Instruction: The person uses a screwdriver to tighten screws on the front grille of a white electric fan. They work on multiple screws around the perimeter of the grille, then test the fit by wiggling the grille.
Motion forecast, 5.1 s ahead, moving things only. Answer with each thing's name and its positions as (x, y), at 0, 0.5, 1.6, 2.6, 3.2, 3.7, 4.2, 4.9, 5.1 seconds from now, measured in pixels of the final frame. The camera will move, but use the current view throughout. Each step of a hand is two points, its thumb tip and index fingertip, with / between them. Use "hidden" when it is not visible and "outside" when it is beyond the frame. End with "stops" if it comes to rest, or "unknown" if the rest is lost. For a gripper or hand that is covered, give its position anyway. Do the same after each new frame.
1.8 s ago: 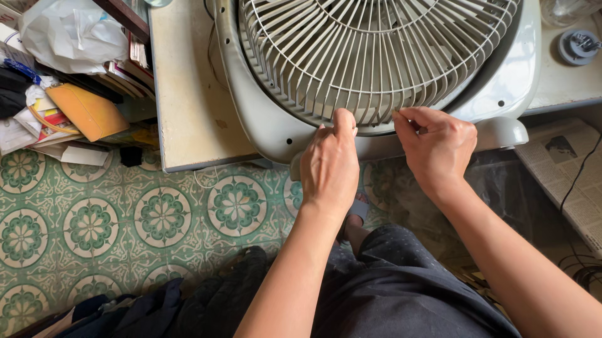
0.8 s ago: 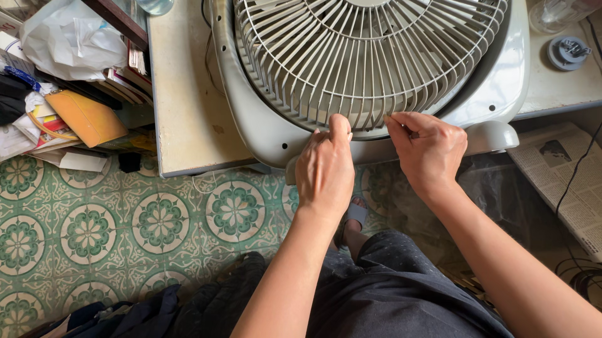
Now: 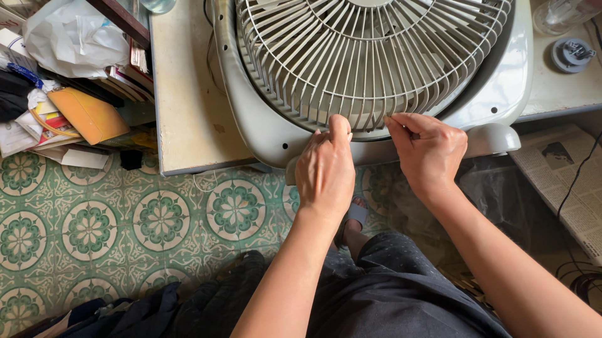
yellow-handled screwdriver: hidden hidden (455, 111) (467, 105) (464, 106) (456, 110) (447, 129) stops
left hand: (344, 137)/(340, 136) (342, 134)/(341, 133) (384, 124)/(387, 120) (381, 119)/(388, 123) (376, 119)/(385, 121) (377, 121)/(385, 124) (386, 125)/(383, 125) (386, 116)/(390, 116) (385, 114)/(391, 117)
right hand: (391, 120)/(398, 118) (391, 118)/(399, 118) (471, 88)/(475, 76) (503, 79)/(499, 87) (489, 81)/(489, 88) (478, 87)/(481, 90) (452, 128)/(454, 120) (454, 138)/(461, 130) (454, 134)/(460, 125)

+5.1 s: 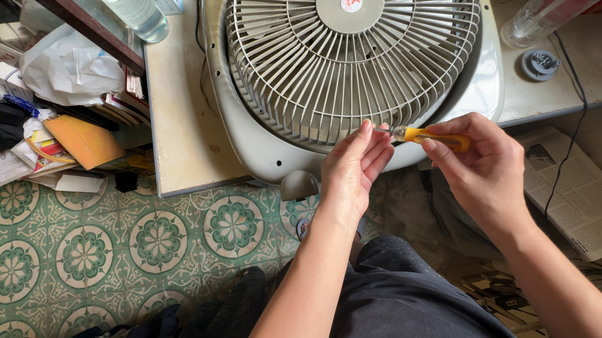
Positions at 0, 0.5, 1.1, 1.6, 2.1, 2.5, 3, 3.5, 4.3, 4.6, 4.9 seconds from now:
yellow-handled screwdriver: (425, 137) (427, 139) (435, 134) (444, 135) (416, 145) (406, 147) (394, 147) (390, 147) (384, 147) (381, 147) (378, 146)
small metal screw: (378, 130) (382, 132) (378, 123) (387, 129) (366, 142) (362, 144) (354, 143) hidden hidden hidden hidden
left hand: (366, 126)/(372, 128) (369, 127)/(377, 129) (380, 155)/(376, 160) (332, 122)/(331, 120) (346, 157)/(342, 141) (344, 159)/(340, 142) (346, 162)/(344, 147) stops
right hand: (428, 142)/(432, 134) (431, 145)/(438, 137) (441, 140)/(446, 133) (447, 139)/(454, 131) (419, 151)/(427, 139) (411, 154)/(415, 143) (397, 155)/(399, 145) (393, 157)/(394, 146) (391, 159)/(387, 146) stops

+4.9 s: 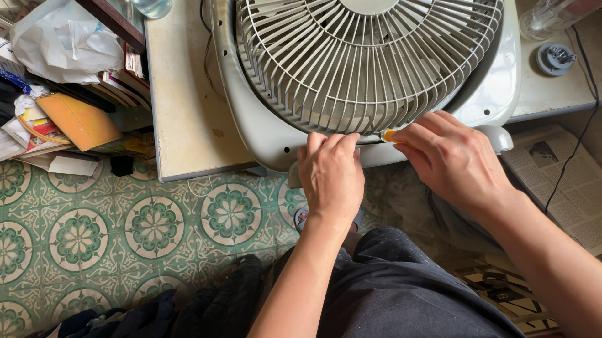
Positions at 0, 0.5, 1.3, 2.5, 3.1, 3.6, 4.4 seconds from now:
yellow-handled screwdriver: (392, 136) (391, 134) (394, 128) (398, 122) (400, 121) (397, 125) (397, 128)
left hand: (356, 151)/(356, 138) (352, 153)/(357, 142) (354, 150)/(355, 138) (354, 151)/(358, 141) (353, 153)/(357, 142) (355, 153)/(360, 141) (378, 156)/(377, 135)
right hand: (400, 149)/(397, 137) (395, 141)/(398, 132) (398, 133)/(401, 125) (407, 128)/(417, 107) (393, 127)/(429, 117) (386, 124)/(430, 135) (396, 113)/(445, 148)

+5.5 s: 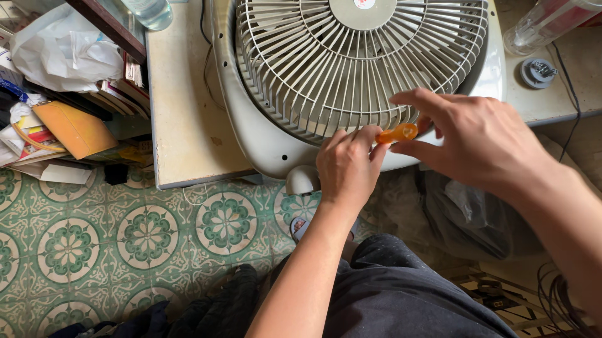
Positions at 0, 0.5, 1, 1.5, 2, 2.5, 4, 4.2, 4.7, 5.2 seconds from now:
left hand: (385, 145)/(376, 134) (383, 150)/(375, 133) (336, 130)/(338, 122) (348, 144)/(348, 133) (353, 148)/(353, 137) (391, 156)/(383, 129) (376, 157)/(371, 139) (355, 150)/(354, 134) stops
right hand: (398, 147)/(398, 98) (421, 141)/(398, 121) (405, 140)/(414, 117) (394, 138)/(426, 138) (398, 132)/(423, 149) (390, 121)/(415, 155) (406, 146)/(419, 130) (403, 139)/(429, 135) (401, 128)/(436, 146) (397, 114)/(427, 148)

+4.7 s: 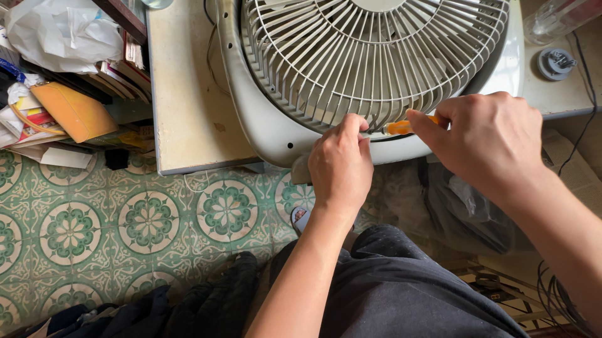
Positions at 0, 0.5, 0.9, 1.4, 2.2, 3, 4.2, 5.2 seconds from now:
left hand: (363, 139)/(361, 126) (364, 140)/(361, 126) (391, 144)/(378, 120) (400, 138)/(389, 126) (375, 142)/(368, 120) (355, 134)/(351, 118) (360, 138)/(356, 122) (395, 139)/(388, 131)
right hand: (412, 119)/(446, 138) (408, 104)/(437, 141) (403, 103)/(426, 131) (408, 117)/(434, 146) (432, 136)/(411, 116) (415, 131)/(416, 112) (396, 127)/(438, 145) (393, 137)/(431, 137)

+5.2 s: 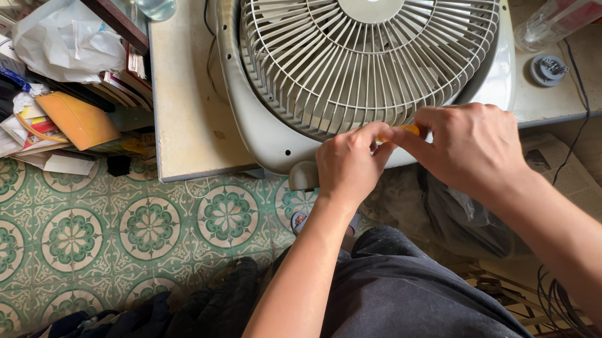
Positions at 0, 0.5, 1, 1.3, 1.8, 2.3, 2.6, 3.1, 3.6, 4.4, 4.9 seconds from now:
left hand: (395, 141)/(387, 134) (396, 147)/(385, 131) (359, 138)/(360, 126) (361, 140)/(361, 127) (365, 137)/(369, 125) (369, 137)/(373, 126) (358, 137)/(364, 130) (378, 150)/(364, 152) (379, 148)/(366, 148) (368, 152)/(362, 150) (356, 156)/(360, 148)
right hand: (392, 140)/(429, 139) (421, 144)/(400, 125) (422, 142)/(403, 120) (419, 137)/(404, 117) (392, 141)/(399, 118) (385, 134)/(409, 127) (392, 120)/(434, 139) (405, 135)/(433, 141) (406, 133)/(430, 136) (418, 131)/(430, 119) (414, 137)/(424, 120)

